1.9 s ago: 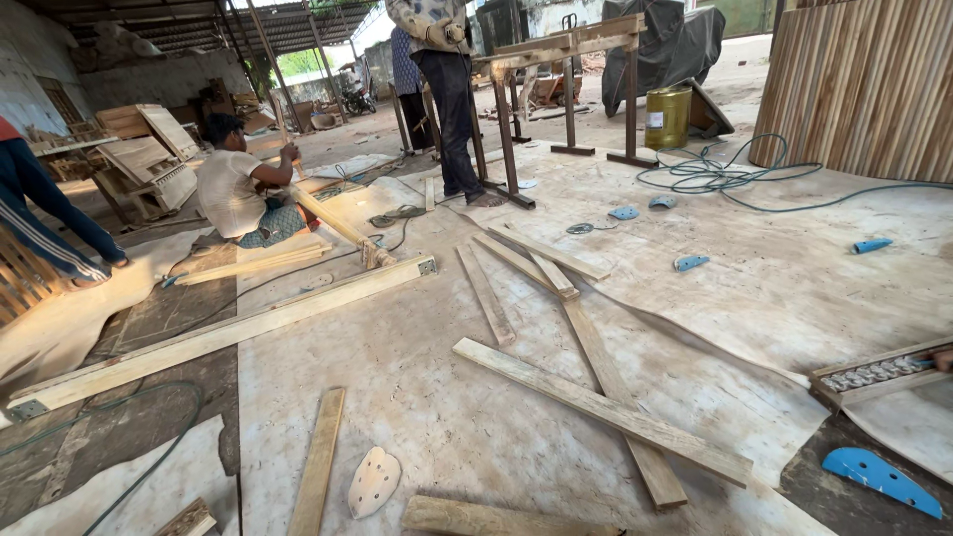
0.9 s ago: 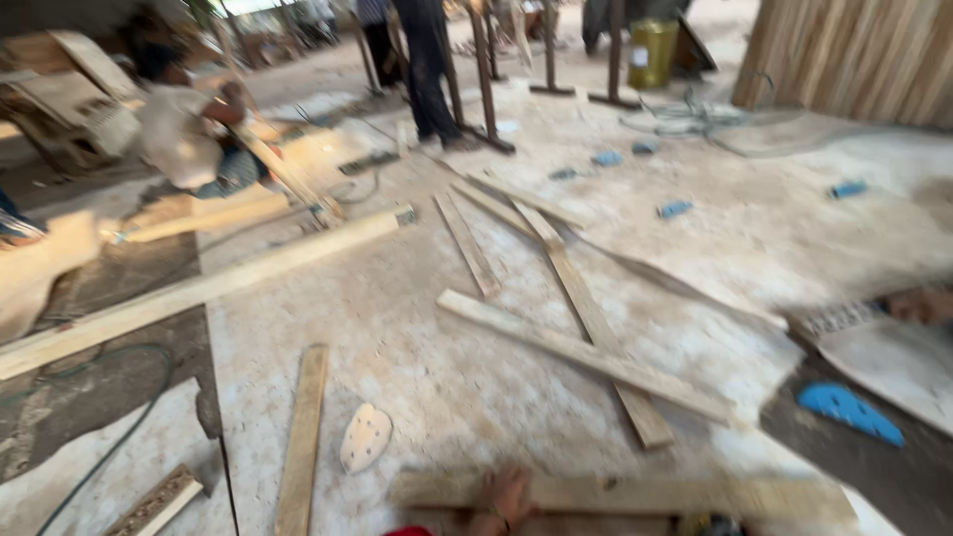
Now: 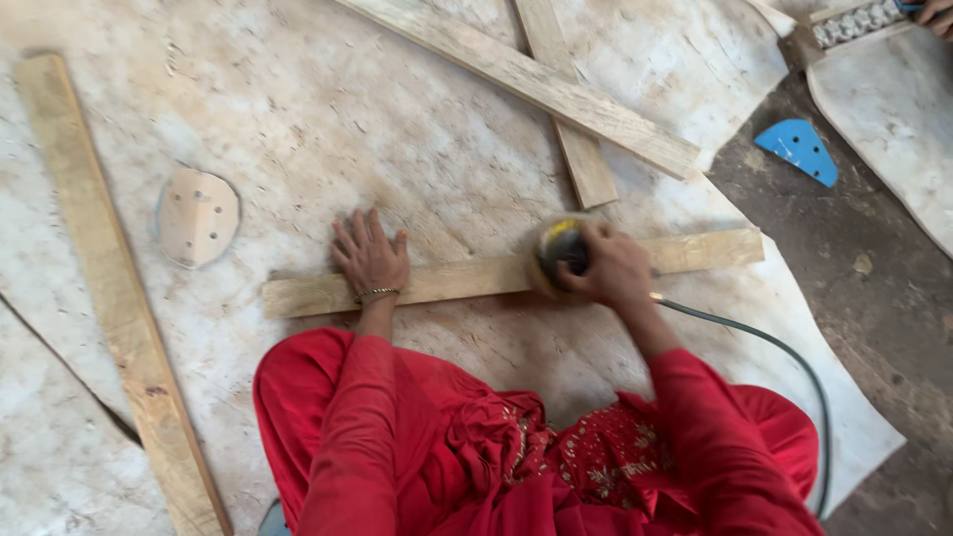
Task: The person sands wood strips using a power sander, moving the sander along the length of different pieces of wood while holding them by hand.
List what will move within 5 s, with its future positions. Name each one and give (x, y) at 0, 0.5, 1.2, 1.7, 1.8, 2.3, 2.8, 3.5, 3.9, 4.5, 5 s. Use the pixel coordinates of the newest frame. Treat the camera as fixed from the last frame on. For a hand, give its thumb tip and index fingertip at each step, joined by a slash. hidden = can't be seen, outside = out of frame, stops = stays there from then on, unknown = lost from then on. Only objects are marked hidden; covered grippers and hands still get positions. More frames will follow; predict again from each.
yellow and black power sander: (564, 256) (614, 246) (725, 233) (714, 239) (686, 258) (678, 233) (623, 264) (540, 259) (676, 257) (623, 264) (437, 290)
left hand: (403, 231)/(370, 208) (407, 236)/(374, 208) (407, 248)/(382, 214) (407, 246)/(379, 213) (407, 245)/(379, 212) (404, 238)/(374, 213) (398, 239)/(374, 221) (392, 238)/(372, 223) (387, 241)/(368, 226) (255, 285)/(237, 287) (251, 284)/(269, 291)
right hand: (562, 266)/(585, 230) (613, 253)/(639, 218) (718, 241)/(752, 213) (717, 242)/(756, 221) (697, 259)/(726, 230) (675, 239)/(708, 219) (623, 272)/(640, 236) (526, 266)/(547, 230) (670, 262)/(699, 234) (628, 280)/(641, 240) (441, 306)/(441, 265)

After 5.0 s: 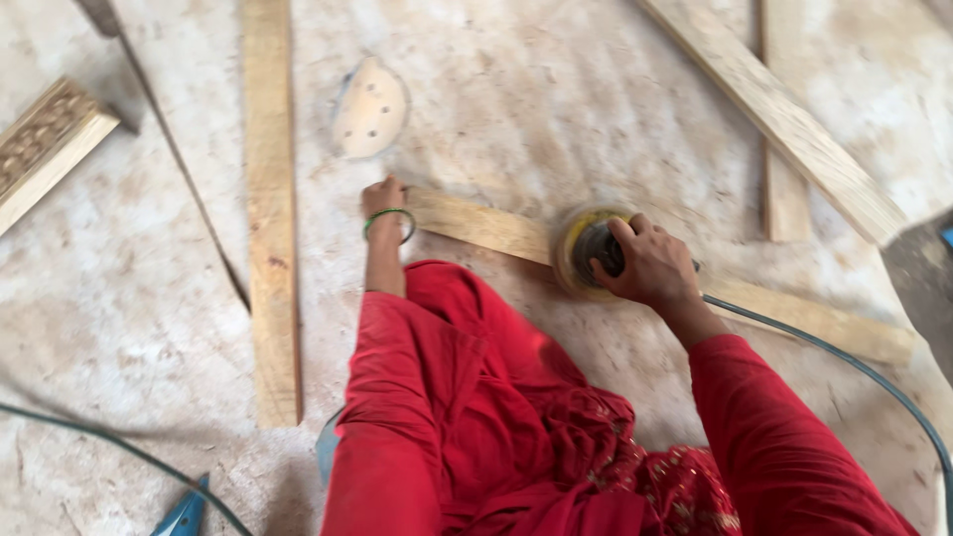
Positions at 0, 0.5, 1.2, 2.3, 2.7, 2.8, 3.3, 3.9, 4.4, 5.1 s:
yellow and black power sander: (596, 252) (446, 211) (564, 253) (525, 229) (399, 191) (400, 190) (547, 248) (751, 331) (568, 263) (427, 198)
left hand: (392, 175)/(402, 189) (505, 160)/(493, 159) (611, 227)/(598, 226) (569, 208)/(568, 208) (401, 147)/(411, 151) (401, 145)/(411, 149) (585, 230)/(585, 232) (833, 331)/(824, 328) (618, 244)/(617, 244) (434, 161)/(449, 163)
right hand: (593, 269)/(611, 228) (446, 217)/(457, 185) (572, 252)/(576, 229) (535, 232)/(543, 219) (408, 179)/(406, 166) (411, 174)/(409, 163) (546, 250)/(552, 238) (753, 334)/(768, 324) (578, 264)/(590, 245) (434, 202)/(438, 184)

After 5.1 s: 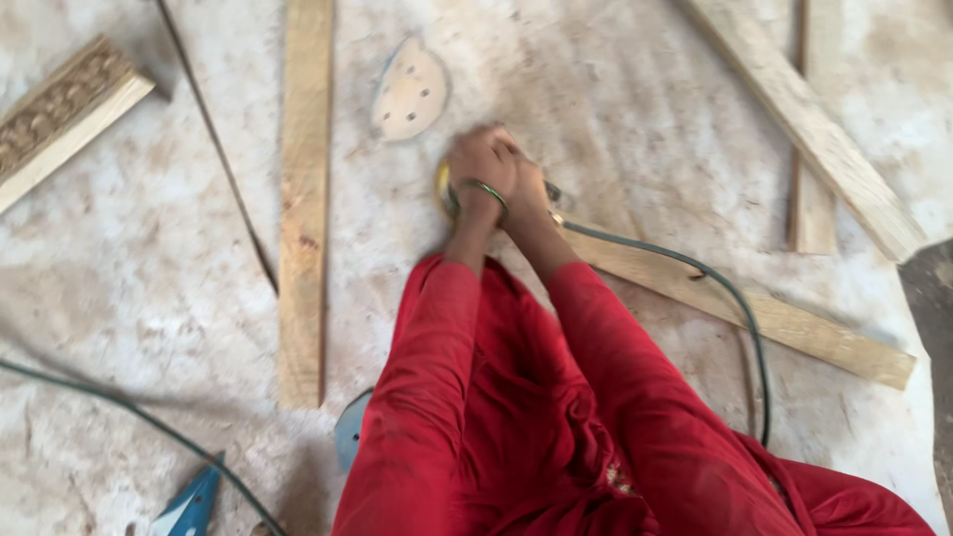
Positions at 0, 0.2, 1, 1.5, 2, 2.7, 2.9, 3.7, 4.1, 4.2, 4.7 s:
yellow and black power sander: (481, 180) (557, 208) (911, 378) (808, 316) (576, 222) (542, 213) (672, 266) (904, 369) (763, 314) (720, 294) (472, 186)
left hand: (497, 143)/(511, 146) (596, 173)/(607, 178) outside (905, 316)/(898, 322) (617, 196)/(621, 197) (560, 180)/(575, 182) (715, 253)/(720, 253) outside (838, 312)/(838, 316) (777, 291)/(780, 294) (464, 144)/(486, 152)
right hand: (484, 186)/(489, 168) (561, 219)/(572, 195) (903, 387)/(931, 383) (807, 330)/(826, 326) (570, 238)/(587, 209) (529, 222)/(541, 198) (654, 284)/(671, 263) (888, 388)/(935, 370) (754, 337)/(786, 316) (709, 317)/(731, 306) (441, 201)/(465, 189)

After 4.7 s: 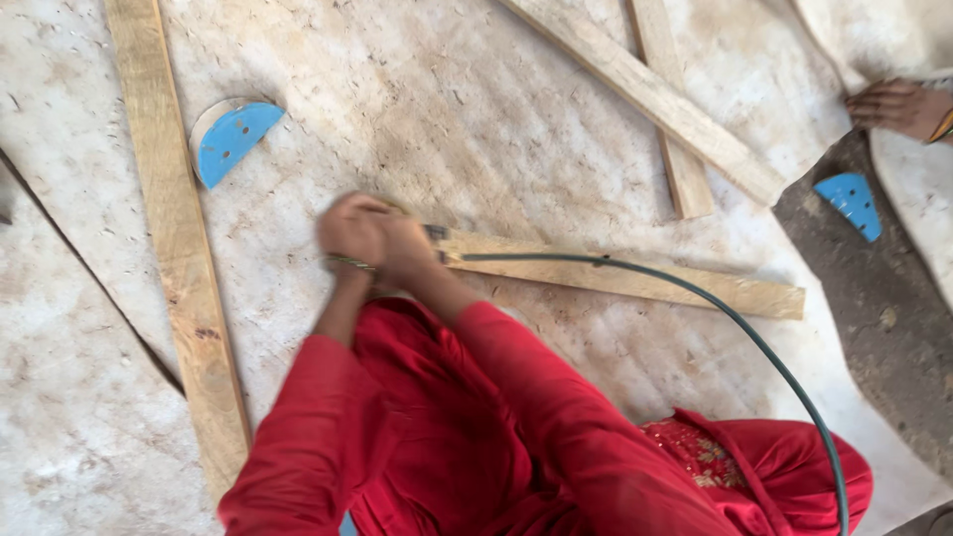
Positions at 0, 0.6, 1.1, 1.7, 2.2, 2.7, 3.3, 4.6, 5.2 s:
yellow and black power sander: (380, 243) (466, 271) (719, 304) (793, 315) (580, 283) (363, 261) (502, 284) (683, 294) (412, 270)
left hand: (356, 206)/(382, 207) (469, 238)/(483, 234) (749, 282)/(757, 283) (858, 297)/(862, 306) (598, 252)/(609, 253) (329, 226)/(357, 218) (496, 263)/(512, 254) (737, 276)/(740, 279) (413, 231)/(429, 230)
right hand: (353, 266)/(376, 245) (451, 286)/(457, 257) (699, 313)/(713, 291) (786, 328)/(807, 316) (567, 295)/(580, 268) (346, 272)/(364, 244) (485, 306)/(495, 280) (686, 319)/(703, 284) (410, 283)/(413, 241)

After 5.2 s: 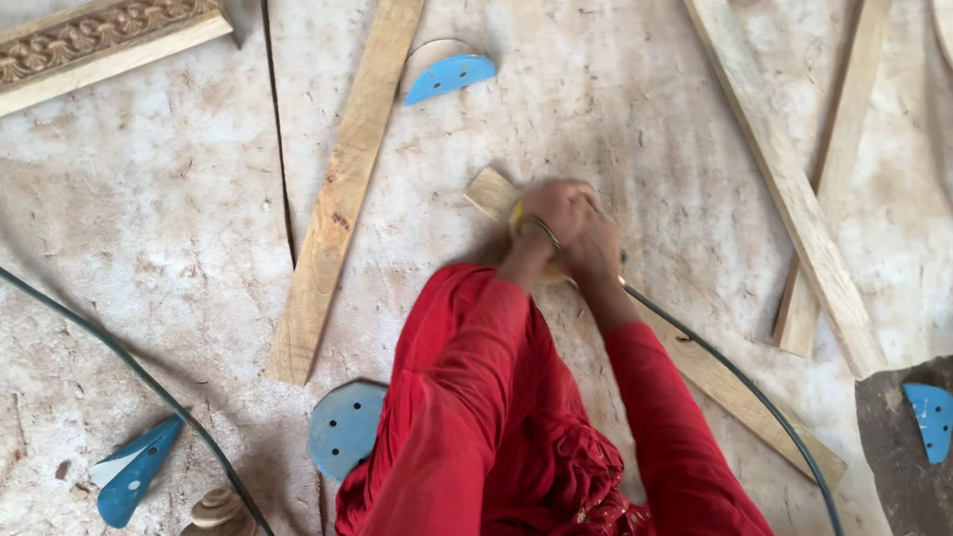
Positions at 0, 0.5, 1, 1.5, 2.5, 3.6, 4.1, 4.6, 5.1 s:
yellow and black power sander: (551, 234) (487, 218) (699, 364) (837, 484) (591, 271) (679, 328) (847, 518) (822, 510) (633, 341)
left hand: (581, 200)/(592, 207) (491, 179)/(510, 186) (740, 352)/(747, 357) (911, 498)/(911, 503) (615, 243)/(625, 247) (706, 313)/(721, 318) (906, 535)/outside (887, 531)/outside (655, 324)/(671, 328)
right hand: (539, 245)/(564, 211) (472, 234)/(493, 194) (679, 377)/(701, 367) (829, 494)/(866, 488) (570, 284)/(588, 267) (654, 343)/(668, 339) (805, 535)/(842, 533) (797, 529)/(827, 534) (603, 359)/(623, 350)

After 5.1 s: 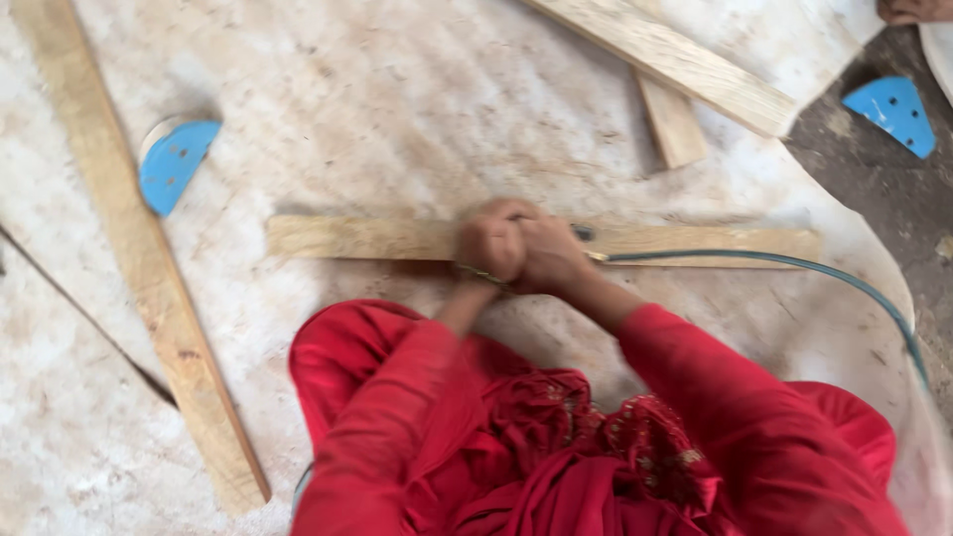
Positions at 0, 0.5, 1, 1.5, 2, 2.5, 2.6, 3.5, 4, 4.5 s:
yellow and black power sander: (509, 247) (281, 231) (490, 230) (784, 265) (769, 247) (740, 252) (756, 255) (706, 272) (646, 273) (524, 247)
wood strip with a dark knot: (543, 243) (543, 243) (543, 243) (543, 243) (543, 243) (543, 249) (545, 250) (538, 244) (535, 241) (523, 238)
left hand: (508, 223)/(527, 214) (233, 211)/(259, 200) (472, 204)/(492, 193) (847, 248)/(858, 250) (615, 246)/(609, 196) (438, 275)/(431, 222) (438, 272)/(431, 223) (444, 240)/(440, 232) (445, 238)/(443, 230) (428, 230)/(439, 229)
right hand: (502, 278)/(515, 256) (267, 255)/(263, 221) (468, 258)/(482, 236) (767, 291)/(797, 277) (768, 259)/(801, 220) (740, 256)/(778, 225) (756, 260)/(799, 230) (710, 276)/(746, 244) (645, 275)/(676, 242) (517, 256)/(541, 211)

